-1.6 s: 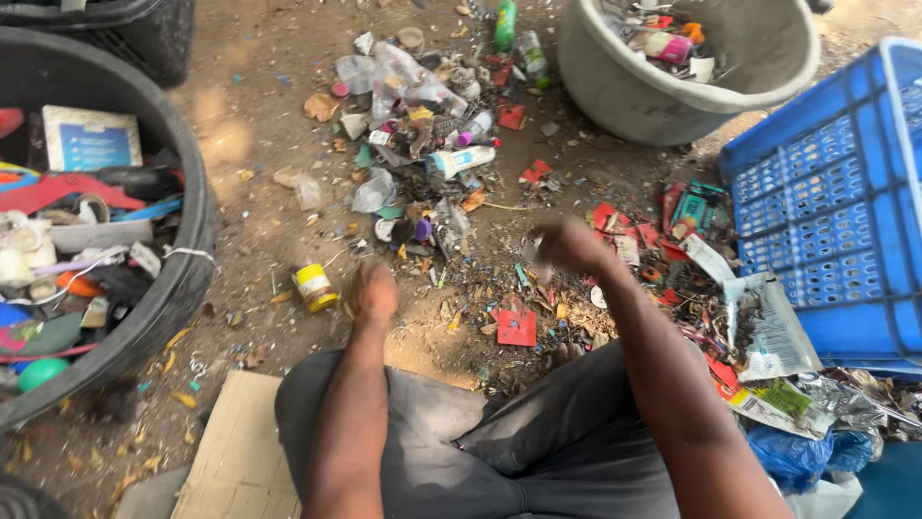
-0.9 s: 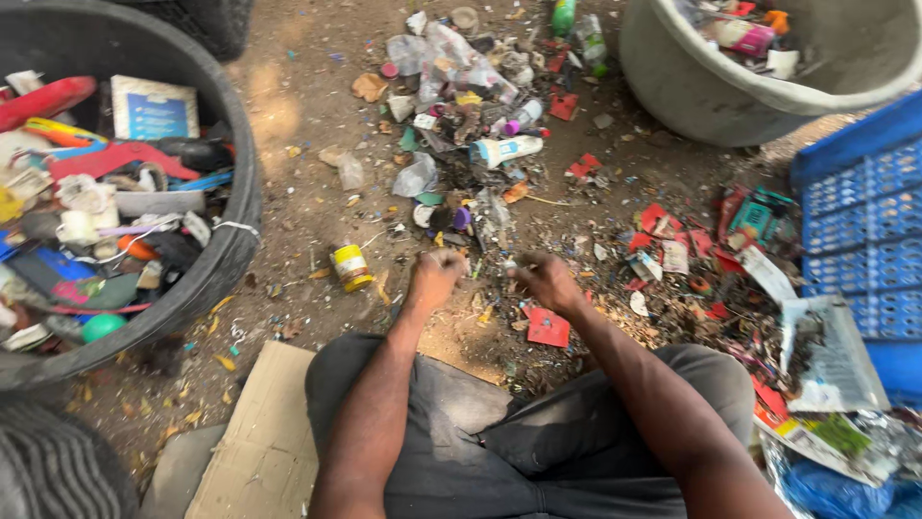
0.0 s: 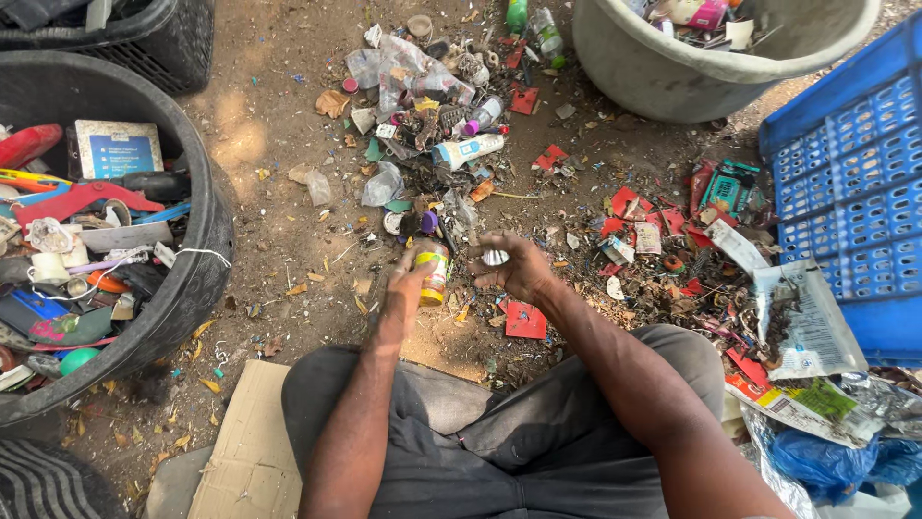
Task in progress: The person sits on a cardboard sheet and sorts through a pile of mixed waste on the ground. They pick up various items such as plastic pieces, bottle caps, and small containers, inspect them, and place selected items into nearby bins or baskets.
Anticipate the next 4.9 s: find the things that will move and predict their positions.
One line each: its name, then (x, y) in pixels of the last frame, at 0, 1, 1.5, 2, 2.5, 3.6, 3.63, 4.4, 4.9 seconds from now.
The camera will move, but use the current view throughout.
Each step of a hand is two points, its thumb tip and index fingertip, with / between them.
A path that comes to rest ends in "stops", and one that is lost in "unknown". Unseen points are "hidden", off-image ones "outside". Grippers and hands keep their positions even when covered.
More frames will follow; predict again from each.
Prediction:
small yellow bottle: (429, 271) (643, 6) stops
small white cap: (494, 257) (532, 229) hidden hidden hidden hidden hidden hidden hidden
purple ring cap: (429, 222) (429, 222) (451, 259) (418, 261) (383, 264) (375, 260) (373, 261) (376, 260) (388, 261)
flat blue-violet plastic piece: hidden hidden (394, 223) (394, 223) (394, 223) (394, 223) (394, 223) (394, 223) (435, 230)
round off-white lid: (393, 222) (393, 219) (415, 242) (415, 242) (415, 242) (415, 242) (415, 242) (423, 241) (434, 258)
left hand: (433, 263)/(422, 243) (409, 228)/(384, 213) (453, 273)/(451, 245) (384, 278)/(379, 267) (382, 250)/(383, 246) (347, 238)/(371, 239) (344, 240)/(369, 240) (343, 242)/(369, 239) (367, 235)/(385, 237)
right hand: (490, 245)/(483, 245) (526, 209)/(522, 211) (496, 225)/(494, 230) (458, 292)/(461, 273) (417, 300)/(422, 266) (438, 266)/(448, 248) (421, 255)/(433, 230) (422, 250)/(436, 247) (448, 237)/(448, 239)

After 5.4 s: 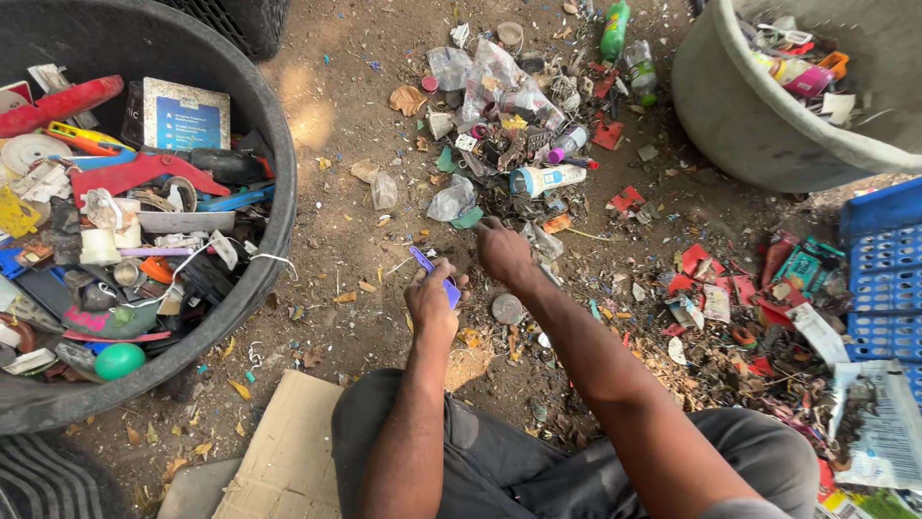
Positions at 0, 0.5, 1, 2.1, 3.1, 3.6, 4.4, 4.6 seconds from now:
purple ring cap: (451, 274) (456, 268) hidden (461, 293) (79, 355) stops
flat blue-violet plastic piece: (439, 280) (440, 274) (491, 294) (421, 260) (501, 283) (650, 155) hidden hidden
green plastic shard: (467, 218) (501, 237) (515, 310) hidden hidden hidden hidden hidden
white and blue tube: (549, 179) (549, 179) (549, 179) (549, 179) (549, 179) (549, 179) (529, 269) (508, 309)
left hand: (444, 263)/(448, 261) (435, 257)/(449, 246) (491, 269)/(509, 269) (443, 251)/(446, 262) (496, 289)/(493, 259) (499, 270)/(487, 253) (522, 296)/(504, 259) (531, 325)/(512, 279)
right hand: (478, 246)/(474, 227) (512, 231)/(504, 236) (521, 283)/(527, 286) (506, 298)/(506, 285) (708, 221)/(690, 213) (642, 196)/(638, 184) (547, 282)/(540, 238) (530, 326)/(525, 272)

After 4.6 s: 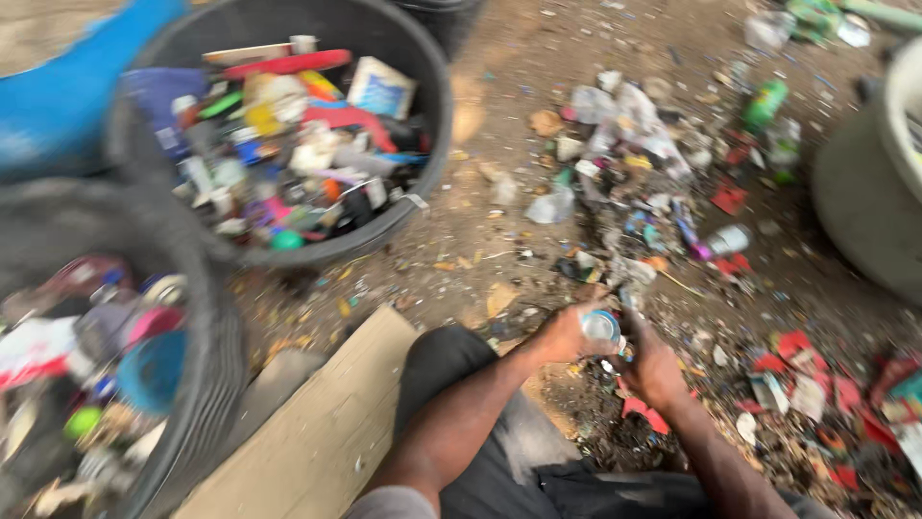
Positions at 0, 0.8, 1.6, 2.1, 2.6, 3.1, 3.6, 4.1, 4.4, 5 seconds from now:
small bottle with magenta cap: (725, 242) (725, 242) (725, 242) (760, 270) (663, 288) (569, 296) (576, 309) (581, 328) (590, 329) (590, 337)
crumpled clear bag with red print: (644, 127) (644, 127) (644, 127) (644, 127) (644, 127) (644, 127) (724, 232) (781, 291) outside outside
left hand: (615, 351)/(607, 308) outside (450, 338)/(501, 318) (571, 296)/(568, 304) (597, 312)/(588, 310) (555, 292)/(545, 290) (566, 296)/(556, 290) (573, 303)/(560, 290) (582, 304)/(562, 286) (583, 307)/(565, 288)
right hand: (612, 355)/(622, 304) (607, 336)/(611, 299) (646, 413)/(652, 382) (723, 301)/(719, 279) (651, 307)/(651, 293) (593, 206)/(608, 200) (751, 279)/(751, 277) (836, 324)/(850, 310) outside (839, 504)/(884, 473)

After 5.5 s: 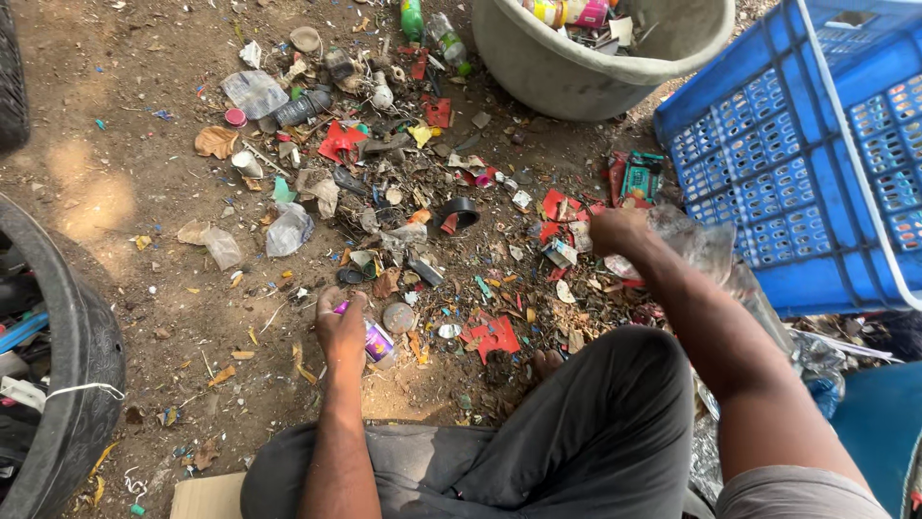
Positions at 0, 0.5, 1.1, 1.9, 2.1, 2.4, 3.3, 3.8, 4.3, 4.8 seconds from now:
small bottle with magenta cap: (370, 336) (360, 333) (355, 327) (353, 361) (413, 342) (521, 154) (561, 36) stops
black plastic ring: (458, 215) (451, 220) (438, 232) (438, 232) (438, 232) (438, 232) (432, 244) (368, 326) (339, 321) (323, 335)
flat dark grey plastic bar: (425, 271) (425, 271) (425, 271) (425, 271) (425, 271) (425, 271) hidden hidden (414, 274) (408, 296)
small magenta cap: (486, 176) (486, 176) (455, 175) hidden hidden hidden hidden hidden hidden hidden
left hand: (362, 299)/(336, 289) (351, 302)/(326, 295) (349, 293)/(334, 289) (304, 289)/(333, 284) (285, 285)/(309, 289) (309, 280)/(313, 280) (345, 285)/(358, 291) (345, 290)/(349, 296) (303, 294)/(315, 299) (259, 307)/(284, 311)
right hand: (589, 243)/(596, 237) (474, 222)/(464, 211) (457, 172)/(458, 164) (377, 316)/(371, 315) (432, 297)/(425, 300) (539, 139)/(529, 145) (438, 278)/(431, 245) (452, 270)/(454, 258) (427, 292)/(432, 291) (353, 298)/(341, 282)

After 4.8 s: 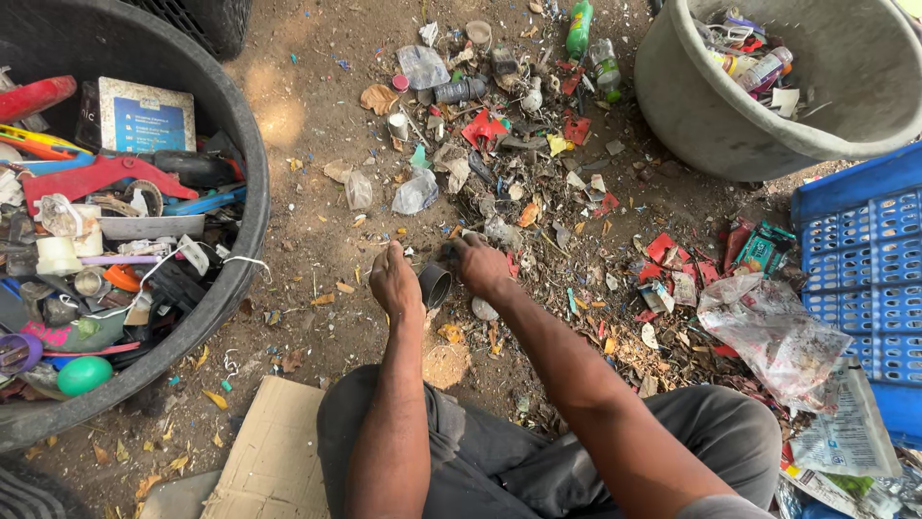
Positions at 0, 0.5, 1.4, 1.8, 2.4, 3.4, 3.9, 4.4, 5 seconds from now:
black plastic ring: (432, 284) (446, 294) (460, 292) (461, 294) (470, 308) (461, 304) (462, 284) (436, 258) (468, 276)
flat dark grey plastic bar: (505, 278) (494, 296) (561, 297) (555, 293) (546, 288) (552, 274) (528, 314) (411, 204) (106, 160)
red plastic fragment: hidden hidden (514, 259) (514, 259) (535, 265) (542, 263) (519, 301) (411, 176) hidden
left hand: (391, 242)/(406, 253) (416, 236)/(427, 263) (443, 240)/(433, 248) (445, 241)/(434, 248) (477, 260)/(470, 262) (459, 252)/(459, 267) (431, 236)/(449, 250) (375, 240)/(410, 235) (446, 234)/(469, 246)
right hand: (460, 262)/(452, 245) (501, 290)/(506, 281) (549, 279)/(544, 267) (518, 261)/(524, 247) (546, 261)/(543, 261) (534, 274)/(531, 263) (532, 275)/(521, 292) (467, 217)/(461, 212) (497, 268)/(525, 225)

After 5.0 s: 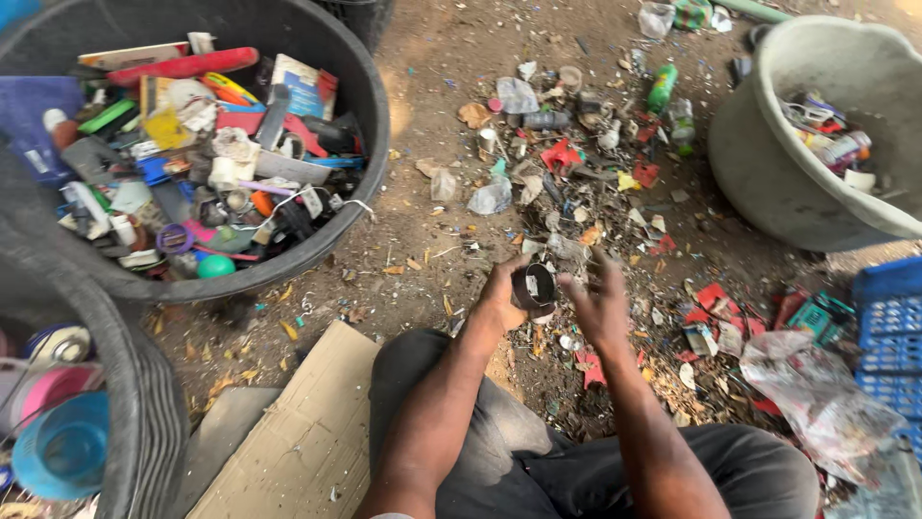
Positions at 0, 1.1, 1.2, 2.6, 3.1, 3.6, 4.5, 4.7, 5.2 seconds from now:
black plastic ring: (533, 285) (276, 228) stops
round off-white lid: (544, 317) (544, 317) (544, 317) (544, 317) (544, 317) (544, 317) (569, 347) (575, 355) hidden
small red cap: hidden hidden hidden (568, 327) (532, 308) (514, 277) (483, 280) hidden hidden
small green cap: hidden (540, 268) (569, 283) (586, 334) hidden hidden hidden hidden hidden
left hand: (523, 244)/(540, 259) (515, 291)/(513, 278) (513, 304)/(524, 288) (534, 278)/(520, 283) (543, 284)/(543, 297) (514, 247)/(521, 264) (470, 244)/(490, 258) (467, 243)/(482, 259) (477, 243)/(490, 258)
right hand: (564, 281)/(595, 250) (536, 284)/(534, 266) (568, 294)/(566, 279) (578, 319)/(567, 308) (579, 320)/(581, 320) (629, 266)/(622, 253) (564, 369)/(564, 368) (589, 347)/(573, 340) (535, 303)/(554, 280)

